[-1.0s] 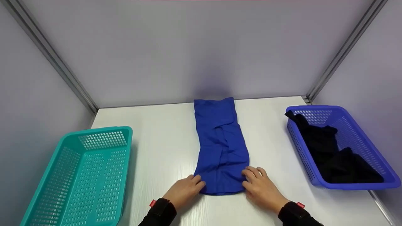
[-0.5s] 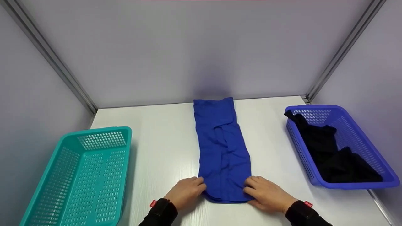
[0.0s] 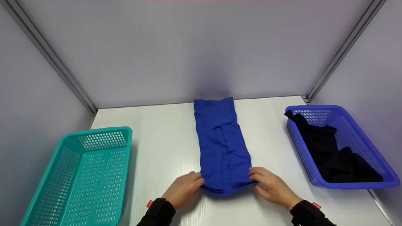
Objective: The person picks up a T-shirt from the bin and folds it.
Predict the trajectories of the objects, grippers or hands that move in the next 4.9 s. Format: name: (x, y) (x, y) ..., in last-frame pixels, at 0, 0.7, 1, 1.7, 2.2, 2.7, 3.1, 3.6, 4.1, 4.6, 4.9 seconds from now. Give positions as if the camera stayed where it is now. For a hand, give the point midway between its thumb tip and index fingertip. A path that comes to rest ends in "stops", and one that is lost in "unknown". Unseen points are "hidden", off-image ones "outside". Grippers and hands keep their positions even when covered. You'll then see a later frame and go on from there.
blue T-shirt: (222, 149) (220, 155) (220, 153) (220, 148) (219, 147) (219, 147) (219, 147) (218, 147) (217, 143) (220, 167) (220, 174)
left hand: (200, 186) (205, 187) (205, 173) (200, 148) (197, 145) (196, 154) (197, 177) (194, 178) (193, 167) (191, 166) (192, 160)
right hand: (252, 183) (249, 182) (243, 172) (238, 147) (239, 145) (241, 148) (239, 173) (244, 179) (248, 163) (249, 162) (245, 156)

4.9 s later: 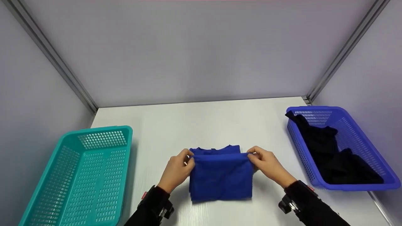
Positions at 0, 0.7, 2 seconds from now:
left hand: (192, 160) (194, 153) (192, 173)
right hand: (246, 157) (240, 151) (242, 169)

